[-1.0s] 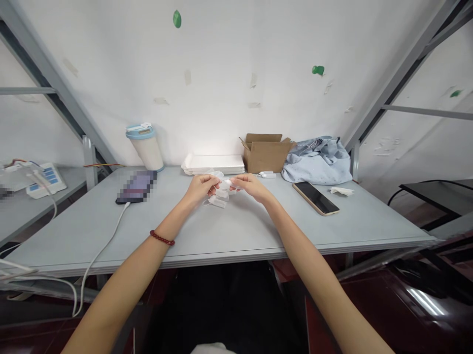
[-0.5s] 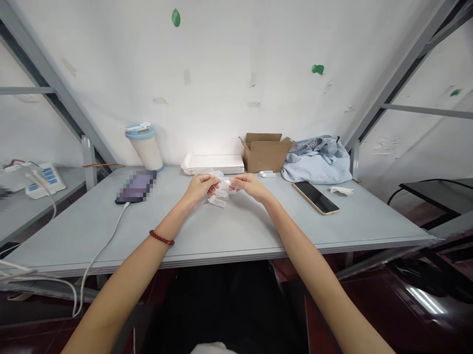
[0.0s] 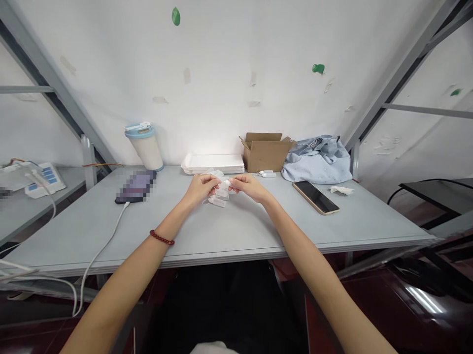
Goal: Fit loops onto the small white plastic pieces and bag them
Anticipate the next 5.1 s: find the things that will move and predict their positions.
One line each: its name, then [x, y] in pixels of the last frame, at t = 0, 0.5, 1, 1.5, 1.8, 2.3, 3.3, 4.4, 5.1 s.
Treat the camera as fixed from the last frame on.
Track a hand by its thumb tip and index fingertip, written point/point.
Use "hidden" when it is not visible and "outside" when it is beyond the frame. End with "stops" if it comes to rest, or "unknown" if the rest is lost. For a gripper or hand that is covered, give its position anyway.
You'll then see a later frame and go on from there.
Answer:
left hand: [221, 181]/[219, 187] [221, 183]/[218, 189] [221, 184]/[219, 190] [223, 186]/[221, 186] [222, 181]/[220, 184] [222, 182]/[219, 187] [222, 185]/[219, 191] [204, 172]/[204, 175] [204, 176]/[204, 178]
right hand: [229, 181]/[231, 189] [228, 181]/[229, 191] [228, 182]/[228, 191] [227, 181]/[226, 188] [227, 181]/[227, 188] [226, 181]/[227, 189] [227, 184]/[226, 190] [249, 172]/[248, 173] [257, 179]/[260, 173]

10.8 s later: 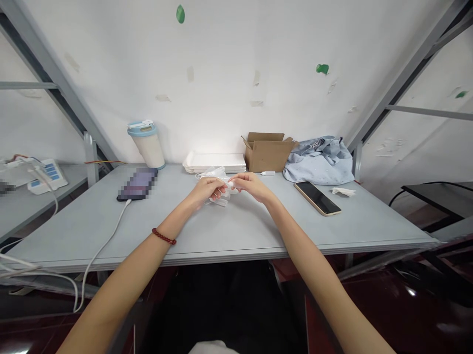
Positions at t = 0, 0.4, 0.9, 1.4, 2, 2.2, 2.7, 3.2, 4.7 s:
left hand: [227, 184]/[226, 189] [225, 183]/[225, 187] [223, 181]/[221, 186] [223, 181]/[222, 186] [227, 185]/[224, 186] [226, 185]/[224, 184] [224, 183]/[221, 187] [225, 184]/[221, 190] [197, 178]/[197, 169]
right hand: [233, 183]/[230, 185] [233, 181]/[231, 185] [232, 180]/[236, 187] [232, 181]/[232, 187] [233, 180]/[232, 185] [233, 180]/[232, 183] [233, 183]/[230, 184] [233, 185]/[230, 184] [268, 180]/[266, 173]

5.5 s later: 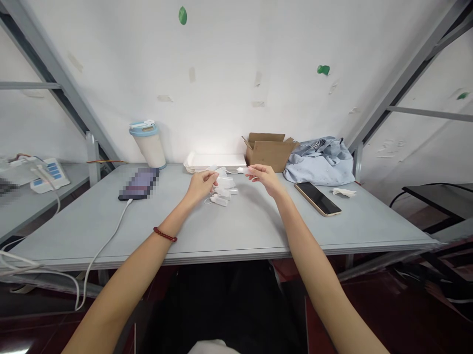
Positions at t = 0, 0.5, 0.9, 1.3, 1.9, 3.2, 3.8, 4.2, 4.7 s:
small white plastic piece: [243, 170] [235, 175] [235, 176] [235, 174] [234, 175] [232, 178] [233, 178] [231, 182] [231, 182]
left hand: [219, 175]/[219, 180] [223, 178]/[221, 186] [218, 174]/[219, 182] [221, 177]/[221, 181] [225, 180]/[222, 182] [225, 181]/[223, 182] [225, 182]/[223, 183] [224, 185]/[223, 187] [224, 187]/[223, 188]
right hand: [248, 168]/[246, 171] [241, 174]/[239, 175] [240, 175]/[238, 175] [240, 173]/[239, 174] [240, 173]/[238, 174] [239, 176]/[237, 176] [239, 176]/[238, 178] [236, 178]/[235, 180] [235, 180]/[234, 182]

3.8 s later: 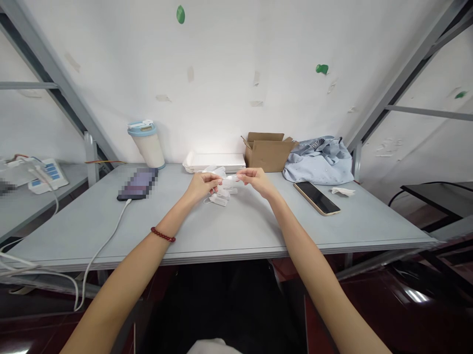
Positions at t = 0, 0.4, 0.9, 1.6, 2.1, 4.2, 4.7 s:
left hand: [224, 182]/[222, 183] [223, 185]/[222, 187] [223, 186]/[222, 188] [219, 173]/[219, 181] [225, 182]/[219, 188] [197, 174]/[187, 175] [198, 164]/[186, 175]
right hand: [238, 176]/[237, 178] [235, 178]/[234, 180] [234, 179]/[233, 182] [234, 178]/[232, 178] [233, 180]/[232, 180] [241, 166]/[238, 168] [244, 163]/[239, 164]

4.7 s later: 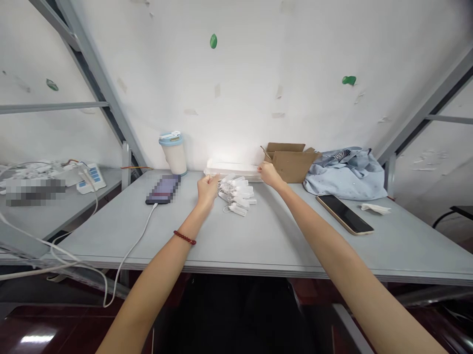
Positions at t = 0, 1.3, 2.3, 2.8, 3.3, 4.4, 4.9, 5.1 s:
long white bag: [235, 169] [285, 197] [293, 192] [292, 193] [291, 193] stops
left hand: [220, 173]/[209, 183] [250, 193]/[250, 201] [226, 185]/[226, 183] [228, 183]/[226, 185] [213, 170]/[213, 172] [244, 185]/[246, 185] [236, 189]/[237, 190] [238, 190]/[240, 190]
right hand: [263, 172]/[257, 174] [250, 205]/[258, 171] [271, 188]/[269, 176] [270, 192]/[266, 179] [268, 192]/[264, 179] stops

